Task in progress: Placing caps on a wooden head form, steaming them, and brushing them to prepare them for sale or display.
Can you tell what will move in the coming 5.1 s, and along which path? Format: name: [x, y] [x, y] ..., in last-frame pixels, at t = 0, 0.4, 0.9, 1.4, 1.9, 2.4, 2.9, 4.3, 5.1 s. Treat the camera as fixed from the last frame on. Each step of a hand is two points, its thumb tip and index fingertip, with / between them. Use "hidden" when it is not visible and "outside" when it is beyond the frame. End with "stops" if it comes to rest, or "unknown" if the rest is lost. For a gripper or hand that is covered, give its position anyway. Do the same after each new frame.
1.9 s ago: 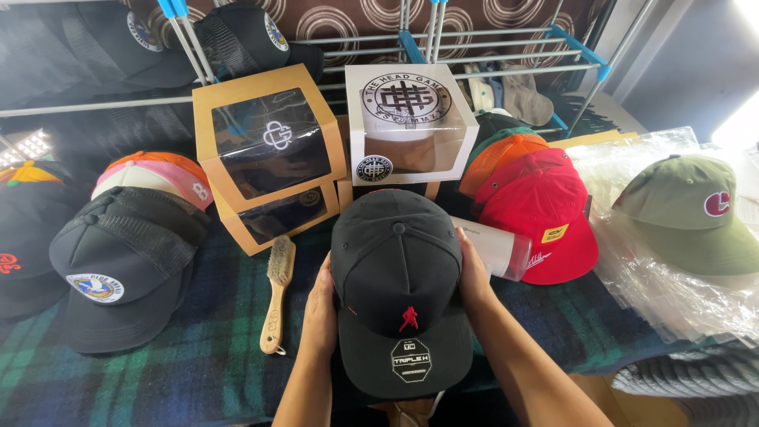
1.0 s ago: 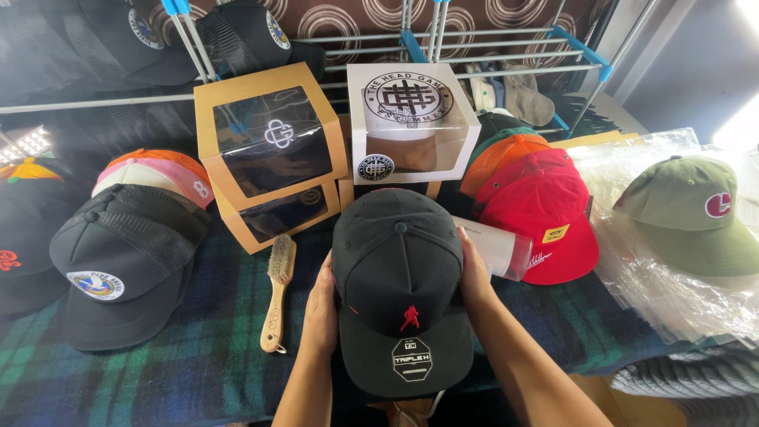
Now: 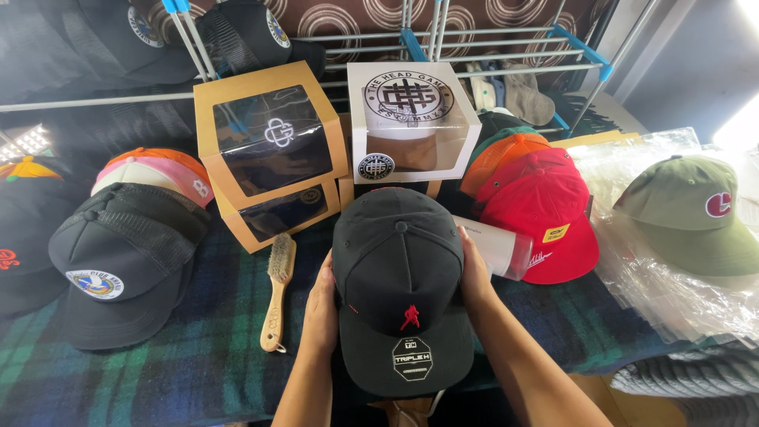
black cap with red logo and brim sticker: [401, 288] [401, 289] [402, 289] [402, 288] [403, 289] [404, 288] [404, 287] [450, 357] [456, 363]
white handheld steamer: [496, 249] [496, 249] [496, 249] [483, 250] [475, 234] [448, 209] [456, 208] stops
left hand: [326, 265]/[342, 243] [325, 265]/[342, 242] [326, 267]/[341, 242] [324, 265]/[342, 243] [326, 265]/[344, 242] [330, 266]/[345, 245] [324, 270]/[337, 248] [315, 359]/[315, 302] [356, 290]/[365, 288]
right hand: [463, 229]/[448, 226] [462, 229]/[447, 226] [472, 254]/[473, 232] [447, 312]/[458, 270] [441, 307]/[455, 255] [441, 273]/[436, 246] [475, 280]/[469, 253] [602, 300]/[556, 268] [520, 288]/[488, 282]

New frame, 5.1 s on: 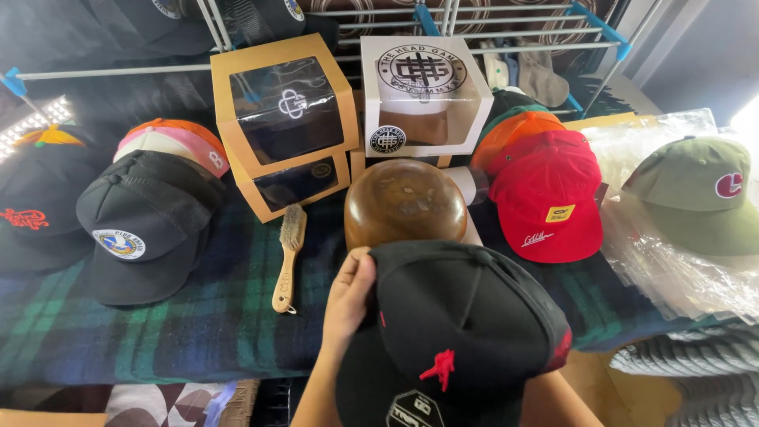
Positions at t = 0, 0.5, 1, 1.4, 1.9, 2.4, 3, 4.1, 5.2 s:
black cap with red logo and brim sticker: [457, 332] [420, 323] [415, 279] [415, 283] [412, 280] [414, 276] [414, 281] [412, 266] [411, 279]
left hand: [362, 260]/[370, 259] [321, 272]/[331, 257] [337, 244]/[344, 243] [339, 247]/[344, 247] [404, 225]/[409, 206] [353, 203]/[368, 173] [352, 261]/[351, 176] [346, 243]/[350, 180] [348, 245]/[357, 189]
right hand: [524, 264]/[492, 256] [532, 263]/[515, 264] [484, 222]/[480, 208] [488, 227]/[497, 202] [424, 231]/[408, 211] [476, 198]/[442, 195] [486, 212]/[461, 204] [474, 238]/[424, 159] [469, 225]/[425, 179]

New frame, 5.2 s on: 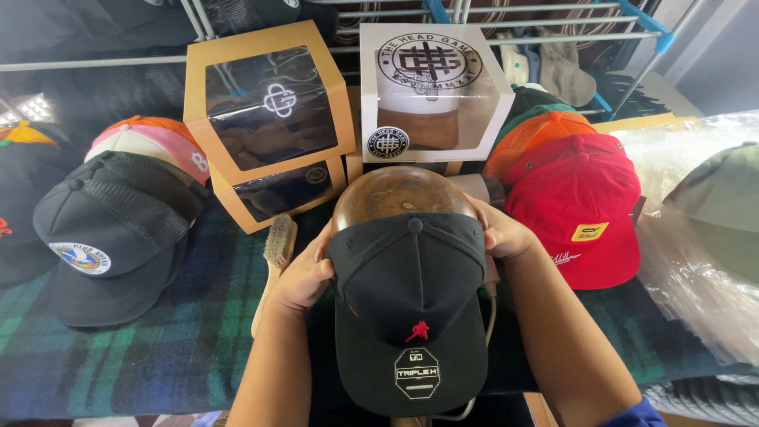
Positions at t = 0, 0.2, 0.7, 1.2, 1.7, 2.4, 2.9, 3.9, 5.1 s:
left hand: [333, 268]/[349, 198] [334, 268]/[351, 196] [332, 258]/[349, 197] [336, 260]/[349, 197] [339, 265]/[348, 197] [332, 304]/[346, 194] [353, 292]/[344, 184] [338, 262]/[347, 198] [333, 252]/[342, 201]
right hand: [480, 246]/[429, 188] [481, 248]/[428, 187] [481, 245]/[428, 187] [477, 242]/[427, 188] [478, 235]/[428, 183] [475, 229]/[432, 191] [477, 228]/[437, 194] [479, 243]/[432, 184] [481, 244]/[437, 184]

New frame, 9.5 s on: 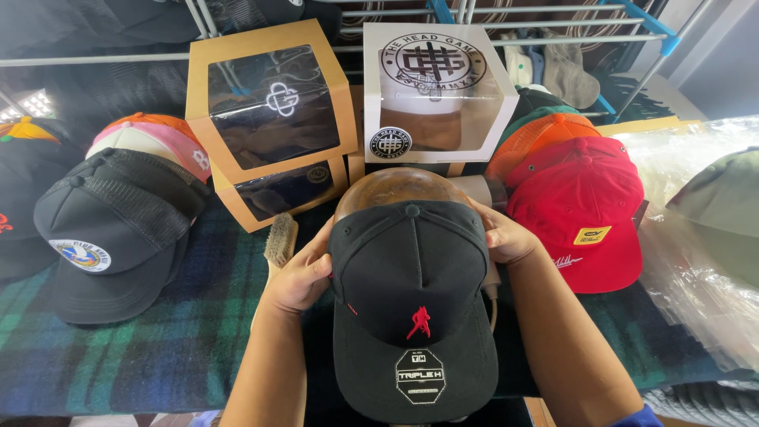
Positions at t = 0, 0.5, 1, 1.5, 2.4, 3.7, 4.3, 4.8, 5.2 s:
black cap with red logo and brim sticker: [412, 306] [411, 306] [413, 306] [411, 311] [410, 312] [410, 313] [410, 312] [408, 310] [413, 367]
left hand: [335, 256]/[345, 201] [336, 256]/[345, 201] [335, 255]/[345, 201] [334, 255]/[345, 201] [336, 259]/[347, 202] [334, 259]/[348, 203] [335, 260]/[347, 204] [332, 257]/[341, 205] [334, 310]/[346, 327]
right hand: [480, 243]/[436, 188] [480, 243]/[434, 189] [484, 242]/[436, 188] [484, 239]/[437, 188] [480, 244]/[437, 193] [479, 245]/[439, 191] [479, 244]/[438, 191] [468, 240]/[442, 198] [497, 295]/[472, 292]

